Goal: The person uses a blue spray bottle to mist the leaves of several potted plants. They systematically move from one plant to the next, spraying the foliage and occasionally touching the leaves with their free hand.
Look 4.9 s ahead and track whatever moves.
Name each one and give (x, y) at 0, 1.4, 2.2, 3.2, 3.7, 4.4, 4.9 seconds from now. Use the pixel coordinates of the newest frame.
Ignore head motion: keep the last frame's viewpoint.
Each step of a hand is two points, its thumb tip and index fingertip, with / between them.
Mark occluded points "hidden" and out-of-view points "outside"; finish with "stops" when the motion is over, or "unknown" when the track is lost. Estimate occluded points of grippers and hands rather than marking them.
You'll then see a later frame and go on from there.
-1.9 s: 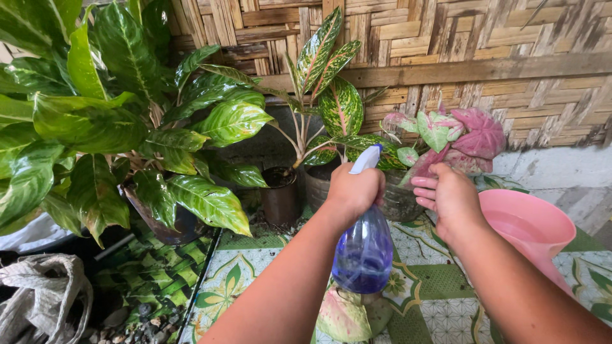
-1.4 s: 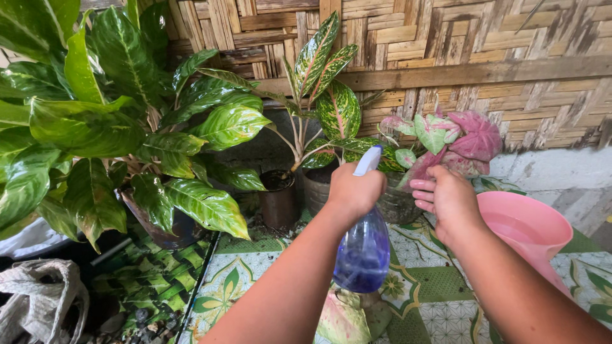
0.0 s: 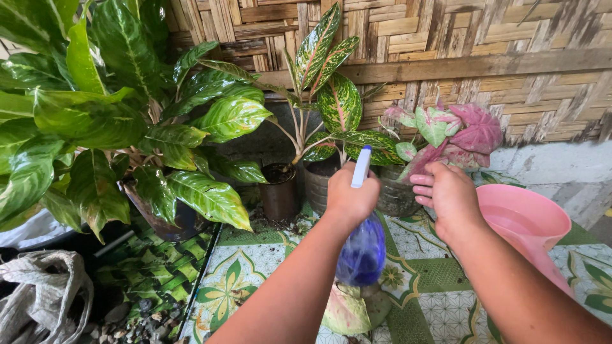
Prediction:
blue spray bottle: (361, 235) (335, 234) (339, 235) (332, 226) (331, 226) (338, 211) (311, 228)
left hand: (369, 177)/(367, 176) (340, 176)/(340, 177) (339, 180)/(343, 188) (336, 170)/(336, 169) (336, 174)/(338, 171) (338, 158)/(343, 165) (307, 171)/(304, 173)
right hand: (431, 166)/(426, 168) (419, 170)/(413, 173) (419, 173)/(414, 175) (412, 170)/(407, 172) (411, 172)/(407, 174) (379, 194)/(370, 206) (375, 192)/(368, 202)

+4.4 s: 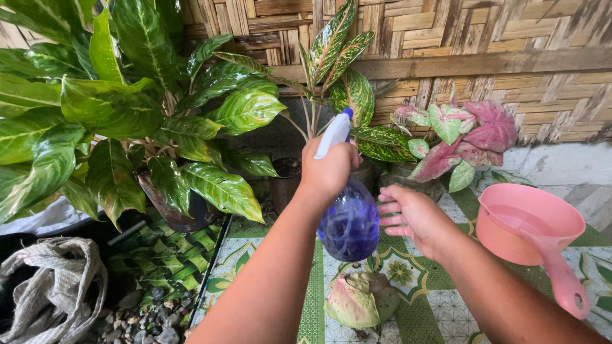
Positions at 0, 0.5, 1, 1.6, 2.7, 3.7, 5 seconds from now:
blue spray bottle: (347, 204) (320, 221) (320, 222) (315, 230) (316, 224) (348, 206) (326, 231)
left hand: (348, 152)/(353, 159) (316, 164)/(314, 166) (323, 172)/(322, 169) (311, 176)/(312, 180) (332, 172)/(322, 172) (352, 155)/(345, 160) (328, 178)/(332, 187)
right hand: (387, 189)/(377, 200) (384, 186)/(376, 197) (375, 194)/(370, 197) (366, 199)/(359, 197) (362, 199)/(358, 190) (329, 225)/(334, 192) (360, 201)/(359, 172)

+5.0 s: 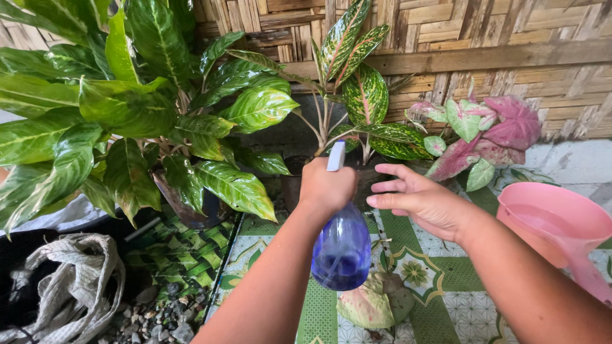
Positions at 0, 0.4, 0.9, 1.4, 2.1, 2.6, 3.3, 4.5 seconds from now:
blue spray bottle: (341, 231) (342, 224) (337, 224) (334, 228) (326, 232) (316, 228) (309, 237) (302, 249)
left hand: (344, 177)/(348, 186) (341, 168)/(341, 174) (335, 168)/(334, 174) (331, 170)/(331, 174) (323, 177)/(322, 184) (307, 172)/(307, 176) (304, 180)/(301, 182) (296, 191)/(295, 192)
right hand: (377, 201)/(376, 171) (380, 202)/(378, 175) (381, 194)/(380, 168) (378, 193)/(378, 168) (398, 150)/(384, 153) (397, 144)/(376, 156) (388, 152)/(370, 161) (379, 159)/(363, 167)

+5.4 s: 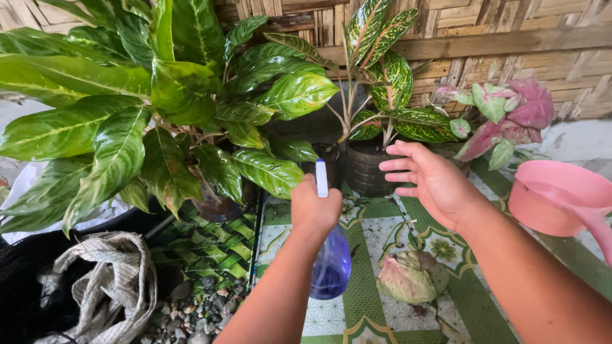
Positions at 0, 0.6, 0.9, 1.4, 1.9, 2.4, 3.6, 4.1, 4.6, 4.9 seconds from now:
blue spray bottle: (329, 248) (342, 236) (343, 231) (328, 222) (289, 211) (278, 213) (273, 202) (275, 199) (279, 193) (287, 194)
left hand: (328, 190)/(322, 192) (343, 181)/(339, 174) (321, 170)/(321, 171) (297, 159)/(299, 161) (264, 147)/(264, 144) (257, 148)/(256, 148) (259, 140)/(248, 139) (256, 135)/(259, 134) (256, 130)/(259, 134) (284, 117)/(261, 114)
right hand: (406, 145)/(385, 153) (415, 140)/(391, 151) (428, 132)/(399, 146) (423, 128)/(391, 143) (372, 126)/(349, 141) (355, 115)/(332, 132) (349, 92)/(324, 115) (356, 89)/(331, 111) (362, 89)/(338, 109) (310, 175)/(300, 129)

